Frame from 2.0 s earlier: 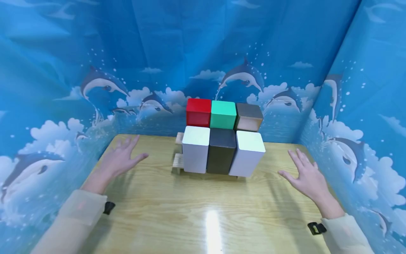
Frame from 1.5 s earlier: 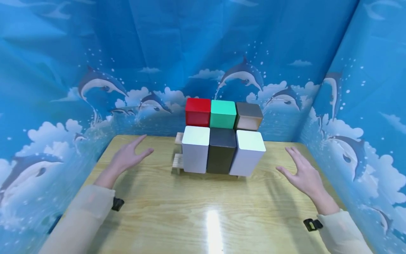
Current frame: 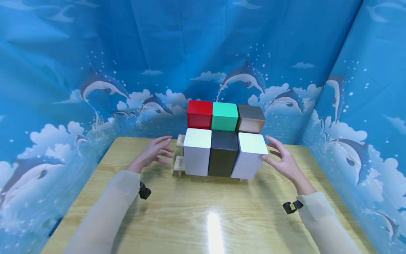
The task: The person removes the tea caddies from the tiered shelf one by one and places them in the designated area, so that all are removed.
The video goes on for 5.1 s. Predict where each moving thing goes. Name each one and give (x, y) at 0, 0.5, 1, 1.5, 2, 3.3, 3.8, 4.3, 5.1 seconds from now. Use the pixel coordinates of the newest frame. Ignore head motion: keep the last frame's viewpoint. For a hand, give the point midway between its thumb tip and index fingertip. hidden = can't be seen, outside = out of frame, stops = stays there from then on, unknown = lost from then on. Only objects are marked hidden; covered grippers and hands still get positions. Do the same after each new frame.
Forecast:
white tea caddy: (250, 156) (250, 156) (250, 156) (250, 156) (250, 157) (259, 172) (255, 180) (245, 184) (220, 190)
left hand: (170, 138) (175, 137) (179, 136) stops
right hand: (264, 147) (260, 147) (260, 148) (260, 148) (261, 150) (273, 166) (267, 177) (256, 182) (230, 185)

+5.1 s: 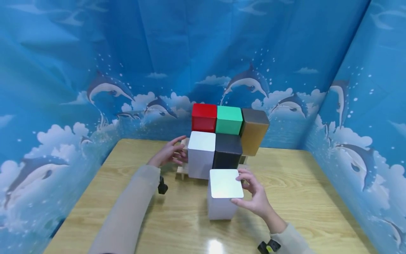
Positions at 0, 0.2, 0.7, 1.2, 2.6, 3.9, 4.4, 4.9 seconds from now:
white tea caddy: (224, 193) (219, 195) (201, 192) (188, 191) (177, 191) stops
right hand: (235, 188) (229, 190) (211, 189) (196, 187) (198, 182) (240, 171) (248, 161) (243, 153)

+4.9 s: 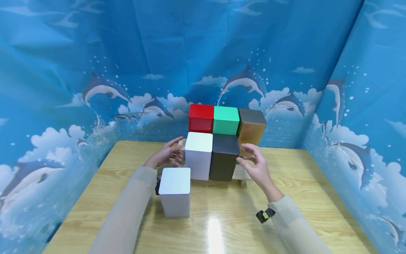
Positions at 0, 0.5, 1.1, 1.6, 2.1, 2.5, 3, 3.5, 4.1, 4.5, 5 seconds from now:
black tea caddy: (224, 157) (224, 157) (225, 159) (225, 159) (225, 161) (227, 165) (228, 169) (226, 178) (218, 188) (211, 190) (206, 192)
right hand: (240, 153) (235, 150) (235, 154) (235, 157) (236, 158) (239, 159) (242, 162) (240, 173) (228, 184) (222, 188) (217, 191)

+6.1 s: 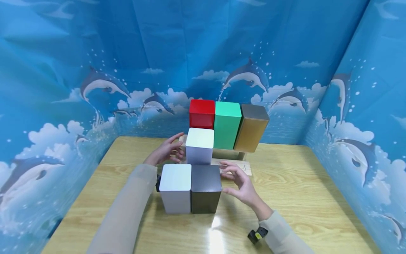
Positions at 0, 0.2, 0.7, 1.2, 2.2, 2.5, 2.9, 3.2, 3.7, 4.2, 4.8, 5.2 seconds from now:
white tea caddy: (199, 151) (199, 151) (199, 151) (199, 151) (199, 151) (199, 151) (200, 151) (199, 151) (199, 153) (199, 154) (202, 154) (208, 154)
right hand: (222, 180) (225, 178) (227, 170) (227, 167) (220, 151) (214, 147) (211, 146) (208, 146) (207, 147) (208, 148) (212, 148) (218, 148)

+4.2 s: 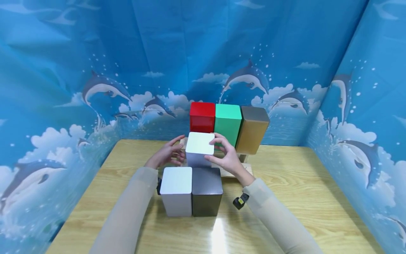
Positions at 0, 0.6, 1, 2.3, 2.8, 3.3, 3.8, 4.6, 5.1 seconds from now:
white tea caddy: (200, 156) (203, 156) (209, 156) (236, 161) (245, 166) (247, 175) (243, 184) (237, 191) (236, 192)
right hand: (208, 150) (212, 150) (218, 150) (250, 155) (260, 161) (262, 170) (258, 181) (250, 188) (248, 189)

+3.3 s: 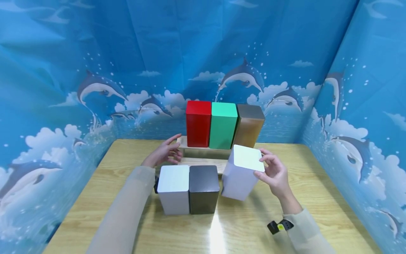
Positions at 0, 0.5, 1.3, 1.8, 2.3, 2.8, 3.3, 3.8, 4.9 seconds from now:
white tea caddy: (243, 172) (240, 182) (234, 188) stops
right hand: (258, 167) (254, 178) (247, 185) (245, 186) (246, 183) (252, 177) (258, 169) (262, 158) (269, 131)

